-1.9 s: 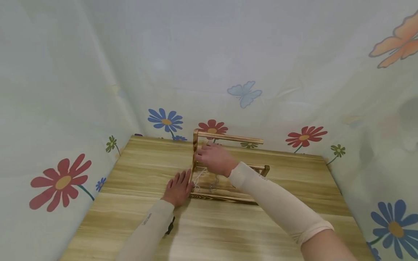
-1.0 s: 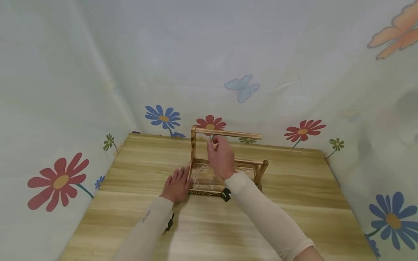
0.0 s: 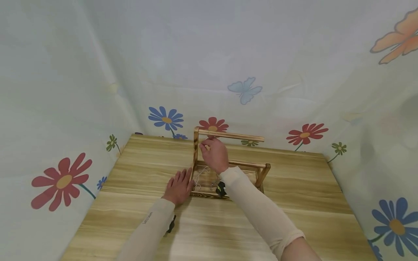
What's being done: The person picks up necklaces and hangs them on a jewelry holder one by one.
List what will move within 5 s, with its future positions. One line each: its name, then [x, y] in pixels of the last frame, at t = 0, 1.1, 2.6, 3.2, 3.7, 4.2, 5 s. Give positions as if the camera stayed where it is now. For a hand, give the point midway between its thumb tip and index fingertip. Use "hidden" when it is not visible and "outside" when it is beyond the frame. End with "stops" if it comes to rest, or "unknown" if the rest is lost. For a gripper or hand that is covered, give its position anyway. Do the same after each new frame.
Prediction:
right hand: [197, 145] [208, 161] [214, 176] [214, 176] [214, 176] [214, 175] [213, 178]

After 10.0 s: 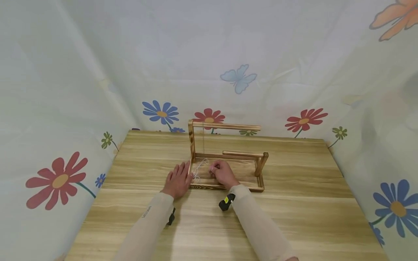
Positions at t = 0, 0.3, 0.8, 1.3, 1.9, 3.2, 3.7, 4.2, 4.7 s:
gold necklace with pendant: [212, 173] [211, 171] [211, 168] [211, 162] [210, 155] [214, 146] [221, 145] [226, 143] [230, 143]
right hand: [206, 168] [203, 165] [202, 161] [202, 151] [203, 138] [209, 124] [217, 122] [223, 122] [227, 121]

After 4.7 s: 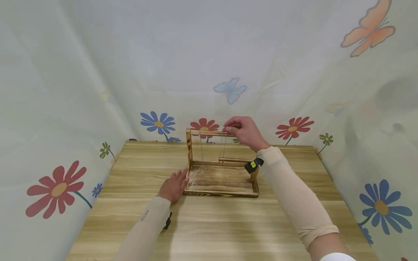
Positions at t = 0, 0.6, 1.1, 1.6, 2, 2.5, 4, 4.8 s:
gold necklace with pendant: [223, 149] [232, 148] [241, 146] [253, 145] [255, 144] [251, 144] [238, 145] [233, 146]
right hand: [221, 128] [230, 128] [242, 126] [251, 125] [255, 124] [252, 125] [238, 126] [231, 126]

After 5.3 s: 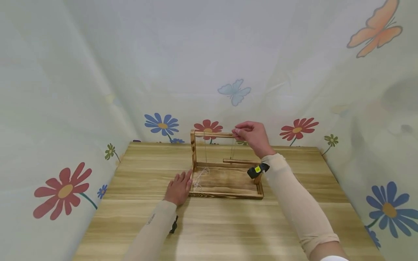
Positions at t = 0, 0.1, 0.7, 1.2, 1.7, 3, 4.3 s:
gold necklace with pendant: [233, 149] [232, 148] [224, 149] [218, 151] [219, 152] [222, 150] [222, 150]
right hand: [230, 129] [229, 129] [221, 129] [216, 130] [214, 133] [211, 168] unknown

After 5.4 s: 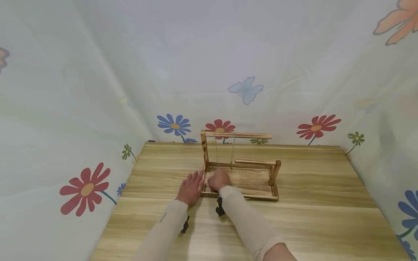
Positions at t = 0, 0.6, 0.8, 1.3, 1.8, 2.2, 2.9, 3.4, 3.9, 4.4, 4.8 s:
silver-white chain necklace: [210, 181] [209, 181] [210, 180] [212, 181] [212, 181] [213, 179] [217, 174] [223, 162] [229, 154] [240, 149] [251, 148]
right hand: [209, 180] [209, 179] [209, 179] [208, 180] [208, 177] [211, 170] [212, 161] [217, 148] [225, 135] [235, 131] [248, 130]

